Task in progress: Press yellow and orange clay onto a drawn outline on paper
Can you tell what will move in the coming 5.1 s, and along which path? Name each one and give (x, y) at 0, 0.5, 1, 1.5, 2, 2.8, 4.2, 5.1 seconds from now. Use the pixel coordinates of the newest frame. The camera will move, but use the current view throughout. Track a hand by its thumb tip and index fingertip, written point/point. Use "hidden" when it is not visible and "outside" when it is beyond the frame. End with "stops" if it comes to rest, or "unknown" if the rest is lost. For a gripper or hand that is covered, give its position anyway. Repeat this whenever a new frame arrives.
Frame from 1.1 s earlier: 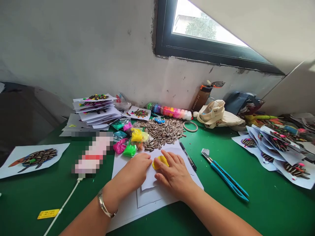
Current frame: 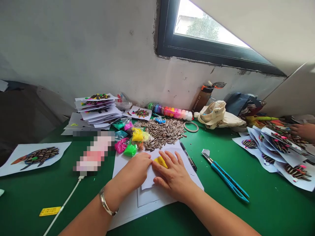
right hand: (155, 178)/(152, 162) (158, 172)/(158, 157) (159, 170)/(158, 157) (160, 171)/(157, 160) (164, 183)/(158, 168) (169, 185)/(162, 163) (166, 195)/(158, 170) (163, 197)/(155, 171)

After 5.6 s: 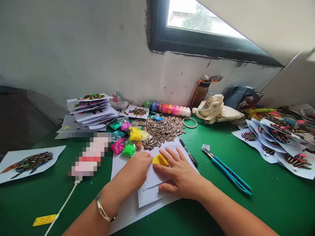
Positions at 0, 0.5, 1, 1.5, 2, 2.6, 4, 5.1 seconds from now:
small white paper sheet with outline: (153, 177) (156, 175) (162, 177) stops
left hand: (143, 165)/(153, 162) (143, 167)/(154, 164) (143, 166)/(153, 166) (143, 167)/(156, 164) (146, 166)/(156, 165) (147, 166)/(156, 164) (148, 166)/(157, 162) (150, 166)/(156, 162)
right hand: (159, 191)/(154, 166) (160, 176)/(157, 158) (163, 164)/(161, 151) (164, 165)/(162, 155) (166, 164)/(165, 156) (166, 166)/(165, 157) (172, 163)/(168, 158) (173, 170)/(169, 157)

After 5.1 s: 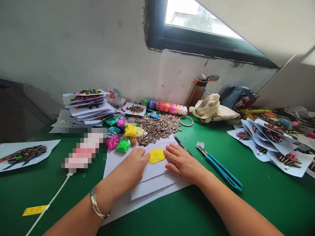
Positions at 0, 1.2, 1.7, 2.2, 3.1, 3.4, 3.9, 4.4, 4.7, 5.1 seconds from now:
right hand: (166, 166)/(163, 153) (167, 172)/(163, 159) (167, 168)/(163, 159) (166, 171)/(163, 158) (159, 181)/(156, 165) (159, 179)/(155, 161) (160, 177)/(155, 162) (163, 173)/(159, 163) (162, 173)/(160, 163) (161, 173)/(157, 160)

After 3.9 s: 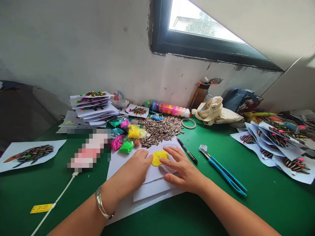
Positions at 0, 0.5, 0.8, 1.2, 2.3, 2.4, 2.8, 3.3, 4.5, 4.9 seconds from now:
right hand: (163, 179)/(158, 164) (165, 175)/(162, 165) (165, 175)/(162, 165) (164, 174)/(160, 161) (160, 173)/(157, 157) (160, 172)/(157, 154) (159, 172)/(157, 153) (156, 171)/(156, 152) (158, 165)/(157, 152) (155, 170)/(155, 150)

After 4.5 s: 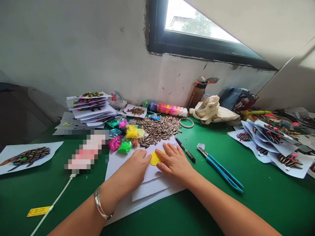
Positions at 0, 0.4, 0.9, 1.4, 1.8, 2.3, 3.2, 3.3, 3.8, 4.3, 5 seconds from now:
small white paper sheet with outline: (152, 172) (152, 172) (152, 172) (152, 172) (152, 172) (152, 172) (150, 172) (149, 171) (146, 172) (146, 172) (153, 171)
left hand: (146, 163)/(152, 162) (143, 164)/(153, 161) (145, 163)/(152, 162) (146, 163)/(152, 163) (144, 163)/(152, 160) (137, 164)/(152, 158) (138, 163)/(150, 158) (138, 162)/(149, 157) (137, 163)/(148, 160) (140, 161)/(149, 161) (140, 163)/(150, 163)
right hand: (157, 165)/(156, 152) (153, 170)/(153, 150) (153, 169)/(155, 150) (156, 166)/(158, 147) (163, 162)/(162, 147) (168, 173)/(164, 154) (153, 185)/(150, 159) (150, 183)/(148, 158) (149, 178)/(147, 157) (149, 176)/(147, 156) (161, 159)/(162, 147)

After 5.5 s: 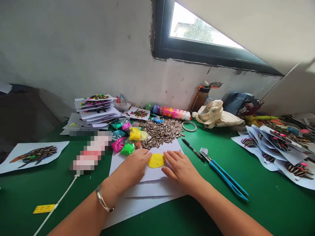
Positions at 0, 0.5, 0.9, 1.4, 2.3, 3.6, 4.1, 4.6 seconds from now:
left hand: (144, 161)/(153, 160) (151, 163)/(154, 166) (149, 161)/(152, 164) (146, 158)/(149, 162) (146, 160)/(149, 165) (146, 161)/(151, 163) (145, 162)/(148, 167) (141, 162)/(150, 161)
right hand: (162, 168)/(162, 155) (156, 171)/(157, 156) (157, 169)/(158, 155) (157, 171)/(157, 155) (154, 167)/(153, 153) (156, 166)/(156, 153) (154, 167)/(154, 158) (162, 159)/(158, 150)

